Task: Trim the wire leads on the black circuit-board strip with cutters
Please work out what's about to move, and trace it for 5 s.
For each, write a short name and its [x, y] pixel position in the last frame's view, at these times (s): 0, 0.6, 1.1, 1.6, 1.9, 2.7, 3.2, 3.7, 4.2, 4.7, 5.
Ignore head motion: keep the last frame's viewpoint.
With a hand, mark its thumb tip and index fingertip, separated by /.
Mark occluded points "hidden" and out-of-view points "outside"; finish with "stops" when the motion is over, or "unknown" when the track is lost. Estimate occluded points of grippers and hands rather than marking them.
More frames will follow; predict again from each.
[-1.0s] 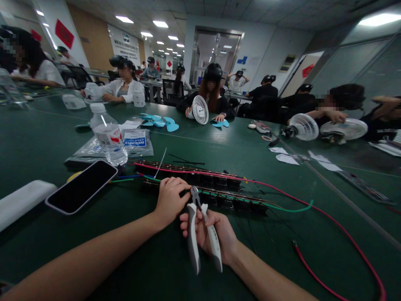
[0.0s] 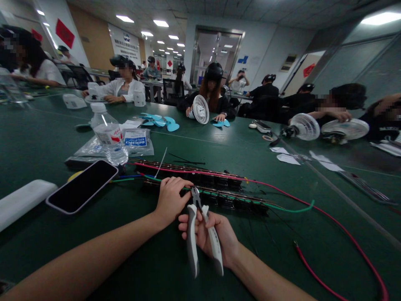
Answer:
left hand: [191, 189]/[193, 187] [190, 190]/[194, 178] [190, 189]/[194, 179] [190, 190]/[193, 180] [191, 189]/[193, 181] [190, 189]/[192, 184] stops

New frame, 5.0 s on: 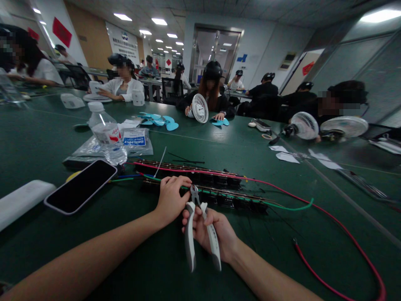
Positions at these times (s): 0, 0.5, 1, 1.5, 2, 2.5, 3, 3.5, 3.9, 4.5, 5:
right hand: [204, 222]/[202, 212] [204, 222]/[200, 212] [203, 223]/[198, 211] [204, 225]/[197, 212] [206, 222]/[198, 211] [206, 224]/[198, 212] [206, 224]/[196, 213] [205, 223]/[195, 213] [205, 223]/[197, 213] [206, 222]/[201, 213] [204, 231]/[197, 212]

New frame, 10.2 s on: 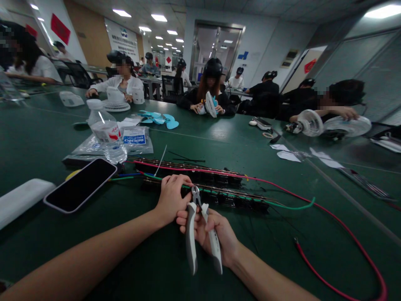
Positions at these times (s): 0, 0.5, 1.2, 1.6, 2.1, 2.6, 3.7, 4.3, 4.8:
right hand: [206, 229]/[193, 208] [206, 230]/[191, 210] [204, 226]/[195, 208] [203, 228]/[197, 210] [203, 228]/[197, 210] [202, 228]/[197, 210] [204, 232]/[192, 210] [204, 234]/[194, 213] [204, 237]/[194, 215]

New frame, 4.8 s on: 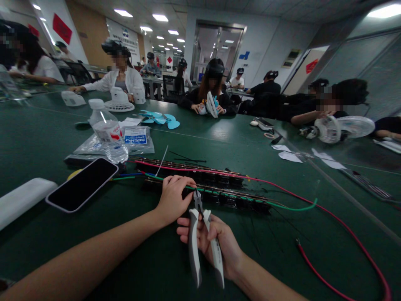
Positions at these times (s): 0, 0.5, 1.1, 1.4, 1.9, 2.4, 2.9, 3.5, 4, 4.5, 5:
white and grey wire cutters: [204, 234] [204, 237] [204, 235] [204, 234] [206, 231] [207, 229] [214, 229] [203, 229] [193, 230] [193, 225] [194, 226]
left hand: [193, 191]/[196, 186] [193, 193]/[197, 187] [192, 194]/[197, 190] [192, 194]/[196, 188] [192, 191]/[195, 184] [186, 186]/[190, 181] [185, 186]/[186, 183] [202, 225]/[203, 233] [190, 223]/[188, 227] [195, 218]/[191, 220] [197, 216]/[195, 221]
right hand: [206, 238]/[196, 216] [206, 238]/[194, 218] [206, 235]/[195, 214] [207, 237]/[197, 216] [208, 230]/[197, 212] [209, 226]/[204, 216] [208, 227]/[203, 222] [204, 227]/[200, 220] [197, 227]/[197, 230] [201, 222]/[200, 226] [199, 222]/[199, 228]

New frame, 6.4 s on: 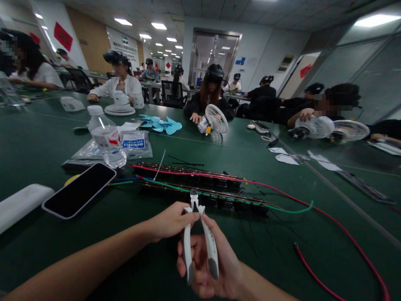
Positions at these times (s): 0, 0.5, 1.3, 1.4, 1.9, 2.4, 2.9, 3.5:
white and grey wire cutters: [197, 230] [201, 229] [196, 233] [195, 234] [192, 237] [194, 236] [199, 236] [203, 237]
left hand: [201, 215]/[195, 223] [202, 212]/[198, 223] [198, 217]/[197, 225] [194, 219]/[193, 227] [190, 223]/[186, 228] [197, 219]/[192, 230] [200, 219]/[196, 232] [200, 215]/[197, 227]
right hand: [200, 215]/[182, 250] [204, 215]/[183, 251] [198, 225]/[173, 246] [198, 230]/[174, 242] [200, 235]/[175, 241] [197, 224]/[177, 240] [200, 225]/[179, 238] [202, 220]/[190, 241]

